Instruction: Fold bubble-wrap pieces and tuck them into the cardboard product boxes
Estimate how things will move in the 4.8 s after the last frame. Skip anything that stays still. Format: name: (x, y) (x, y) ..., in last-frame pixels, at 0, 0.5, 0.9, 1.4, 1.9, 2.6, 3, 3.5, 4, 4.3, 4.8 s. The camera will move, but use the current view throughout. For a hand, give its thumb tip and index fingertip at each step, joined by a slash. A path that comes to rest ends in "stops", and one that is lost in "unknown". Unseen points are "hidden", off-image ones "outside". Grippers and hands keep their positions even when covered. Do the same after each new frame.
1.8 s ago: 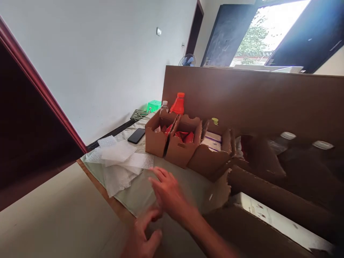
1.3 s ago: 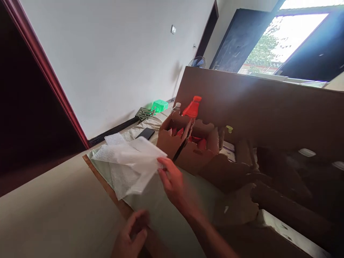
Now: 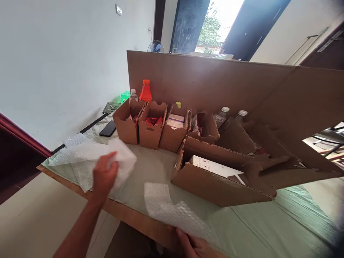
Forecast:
small bubble-wrap strip: (148, 190) (152, 203) (151, 202) (156, 209) (156, 198) (154, 197) (154, 196) (153, 194) (151, 207) (169, 216) (191, 161)
bubble-wrap strip with a curled end: (121, 161) (98, 147) stops
left hand: (115, 161)/(116, 153) (119, 202)/(129, 180) (126, 221)/(142, 200) (135, 213)/(144, 197) (143, 216)/(147, 214) (148, 203)/(149, 185) (145, 217)/(151, 209) (145, 198)/(147, 196) (149, 207)/(152, 200) (161, 216)/(164, 208) (167, 224)/(173, 221)

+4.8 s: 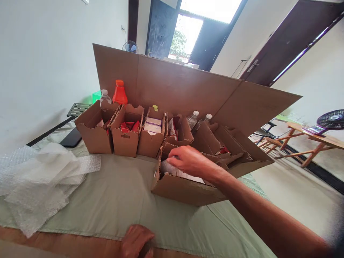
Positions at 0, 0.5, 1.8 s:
cardboard box holding a white carton: (188, 183) (188, 183) (203, 207)
white product carton: (191, 177) (191, 177) (212, 200)
small bubble-wrap strip: (169, 168) (166, 174) (175, 211)
left hand: (147, 243)/(154, 238) (146, 243)/(154, 239) (181, 251)/(160, 206)
right hand: (172, 158)/(172, 164) (167, 167)/(166, 170) (250, 217)/(235, 196)

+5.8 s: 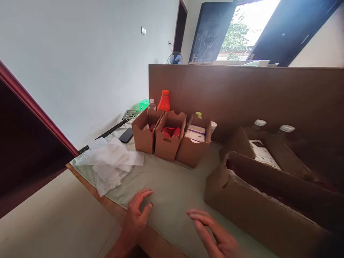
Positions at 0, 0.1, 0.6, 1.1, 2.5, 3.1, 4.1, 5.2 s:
bubble-wrap strip with a curled end: (113, 153) (113, 153) (117, 147) (162, 207) (171, 214) (168, 219) (170, 216) outside
left hand: (149, 202)/(152, 193) (142, 201)/(146, 193) (143, 215)/(147, 205) (131, 202)/(148, 196) (155, 226)/(158, 203) (154, 246)/(161, 237) (152, 231)/(149, 212) unknown
right hand: (198, 226)/(190, 222) (167, 195)/(160, 195) (118, 146)/(116, 139) (173, 194)/(166, 189) (187, 233)/(186, 215) (177, 248)/(168, 238) (175, 238)/(170, 225) outside

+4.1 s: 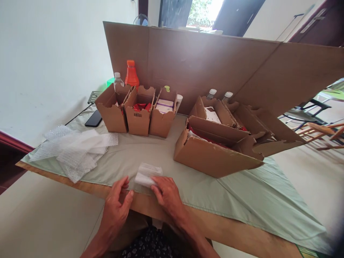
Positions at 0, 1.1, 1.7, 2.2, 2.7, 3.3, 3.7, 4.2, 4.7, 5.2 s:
bubble-wrap strip with a curled end: (148, 176) (298, 129) (213, 133) (207, 139) (214, 139) (211, 133) (189, 146) (170, 152) (178, 137) (183, 113)
cardboard box holding a snack bag: (216, 150) (216, 150) (216, 150) (216, 150) (216, 150) (217, 148) (198, 160) (176, 157) (186, 139) (192, 112)
right hand: (153, 188)/(148, 181) (303, 139)/(293, 135) (224, 140)/(221, 139) (222, 143)/(219, 146) (293, 161)/(282, 162) (246, 176)/(246, 164) (226, 179)/(223, 164) (211, 139)/(202, 130) (207, 149)/(194, 144) (205, 150)/(194, 152)

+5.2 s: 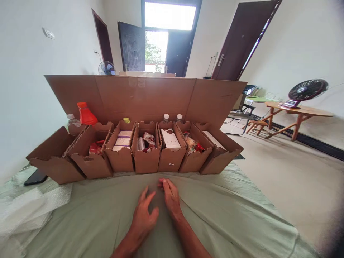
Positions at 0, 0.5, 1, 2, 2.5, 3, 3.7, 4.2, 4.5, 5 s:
cardboard box holding purple-and-white packs: (121, 148) (119, 146) (117, 183) (153, 174) stops
large bubble-wrap sheet: hidden hidden hidden (2, 220) (2, 220) (3, 241) (140, 245) (148, 244) (142, 256) (142, 256)
right hand: (164, 178)/(158, 182) (122, 155)/(120, 144) (131, 207)/(129, 211) unknown

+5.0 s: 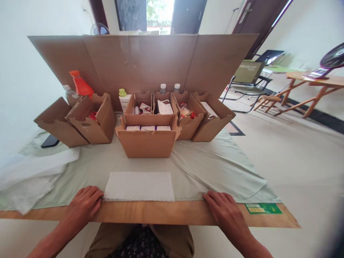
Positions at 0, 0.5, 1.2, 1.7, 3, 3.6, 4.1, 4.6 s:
large bubble-wrap sheet: (139, 186) (139, 186) (139, 186) (139, 186) (135, 191) (135, 192) (137, 183) (141, 185)
left hand: (98, 196)/(103, 196) (93, 202)/(96, 209) (96, 203)/(101, 200) (111, 209)/(117, 193) (106, 180)/(109, 179) (108, 172)/(111, 173) (121, 184)/(129, 175) (118, 204)/(121, 188)
right hand: (212, 199)/(203, 196) (211, 203)/(208, 210) (188, 194)/(183, 197) (170, 205)/(164, 195) (167, 179)/(164, 183) (163, 156)/(163, 159) (149, 181)/(142, 174) (180, 205)/(175, 192)

